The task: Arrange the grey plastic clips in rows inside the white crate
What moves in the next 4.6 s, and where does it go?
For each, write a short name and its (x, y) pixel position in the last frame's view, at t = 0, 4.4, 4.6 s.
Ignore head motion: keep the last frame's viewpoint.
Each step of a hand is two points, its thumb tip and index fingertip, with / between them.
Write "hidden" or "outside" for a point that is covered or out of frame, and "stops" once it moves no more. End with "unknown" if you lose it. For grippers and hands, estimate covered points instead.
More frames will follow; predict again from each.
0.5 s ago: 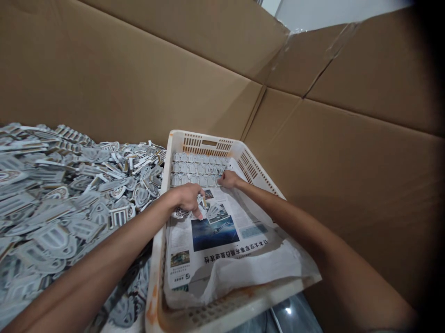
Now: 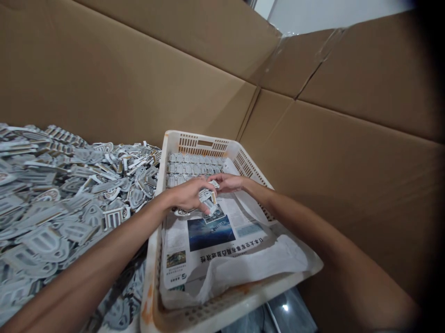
bunch of grey plastic clips: (197, 201) (192, 212) (192, 212)
left hand: (210, 215)/(215, 200) (198, 225)/(206, 210) unknown
right hand: (215, 194)/(202, 185) (227, 188)/(225, 185) (228, 188)/(225, 185)

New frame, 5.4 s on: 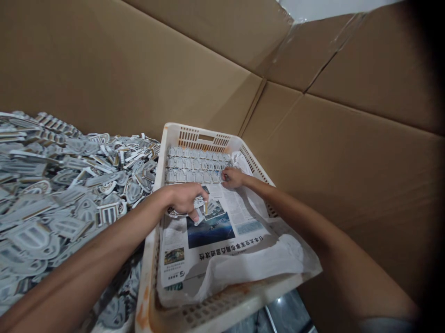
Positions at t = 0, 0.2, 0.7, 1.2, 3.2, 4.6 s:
bunch of grey plastic clips: (192, 208) (192, 208) (191, 198) (188, 196) (186, 187) (189, 188)
grey plastic clip: hidden hidden hidden (200, 192) (231, 176) hidden
left hand: (197, 223)/(206, 207) (196, 222)/(206, 206) (198, 208)/(202, 192) (198, 204)/(197, 188) (197, 188)/(190, 173) (201, 191)/(193, 173)
right hand: (224, 184)/(224, 181) (224, 184)/(224, 181) (216, 194)/(209, 190) (204, 201)/(203, 197) (226, 177)/(229, 175) (198, 185)/(200, 187)

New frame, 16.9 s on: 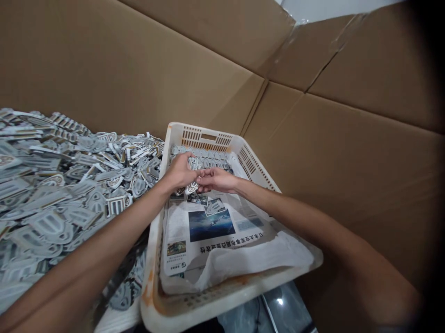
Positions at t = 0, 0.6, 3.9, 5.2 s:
bunch of grey plastic clips: (192, 176) (176, 146) (168, 149) (173, 153)
grey plastic clip: (193, 187) (192, 201) hidden hidden
left hand: (203, 175)/(196, 160) (190, 146)/(179, 138) (184, 138)/(170, 138) (186, 144)/(176, 144)
right hand: (194, 184)/(197, 183) (196, 206)/(197, 199) (180, 187)/(178, 182) unknown

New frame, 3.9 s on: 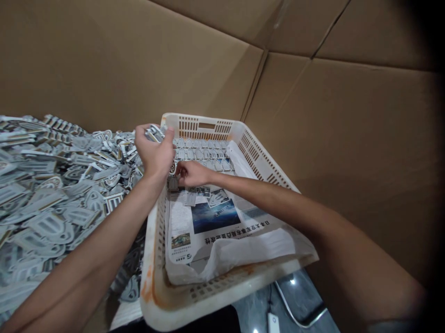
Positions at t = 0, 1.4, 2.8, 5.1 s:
bunch of grey plastic clips: (160, 141) (165, 145) (170, 152) (191, 156)
left hand: (175, 127)/(161, 129) (177, 134)/(167, 134) (175, 133)/(164, 134) (201, 140)/(193, 153)

